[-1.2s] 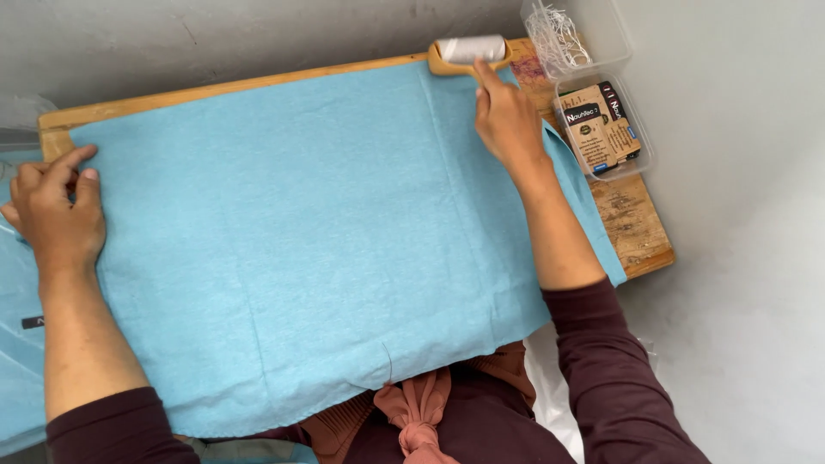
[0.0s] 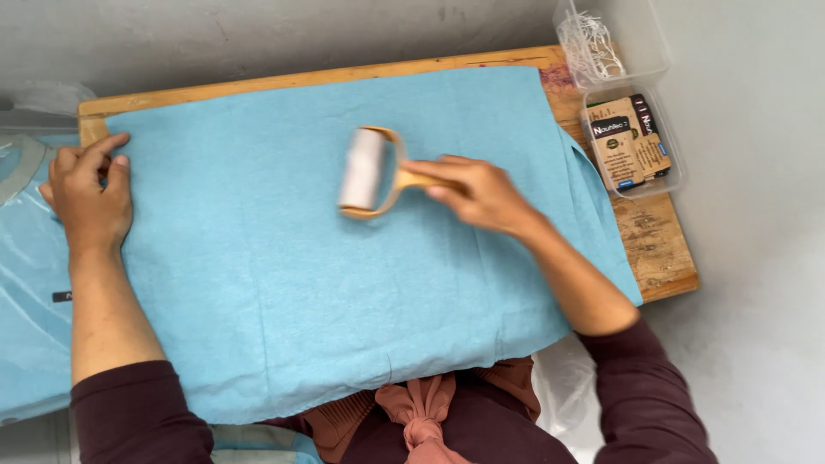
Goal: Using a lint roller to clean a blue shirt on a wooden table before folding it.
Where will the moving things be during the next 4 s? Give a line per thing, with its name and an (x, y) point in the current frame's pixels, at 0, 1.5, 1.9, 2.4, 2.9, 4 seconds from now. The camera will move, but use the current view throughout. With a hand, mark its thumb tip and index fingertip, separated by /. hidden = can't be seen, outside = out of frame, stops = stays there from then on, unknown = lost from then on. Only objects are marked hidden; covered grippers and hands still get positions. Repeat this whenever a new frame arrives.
lint roller with yellow handle: (376, 173) (547, 292) (381, 275) (227, 289) (259, 209) (152, 125)
left hand: (120, 159)/(127, 139) (131, 381)/(97, 368) (63, 395)/(66, 359) (59, 392)/(32, 367) (134, 341)/(94, 340) (26, 148)/(34, 128)
right hand: (428, 189)/(406, 163) (607, 299)/(578, 275) (438, 276)/(402, 256) (284, 281)/(244, 274) (302, 205)/(276, 193) (210, 116)/(176, 107)

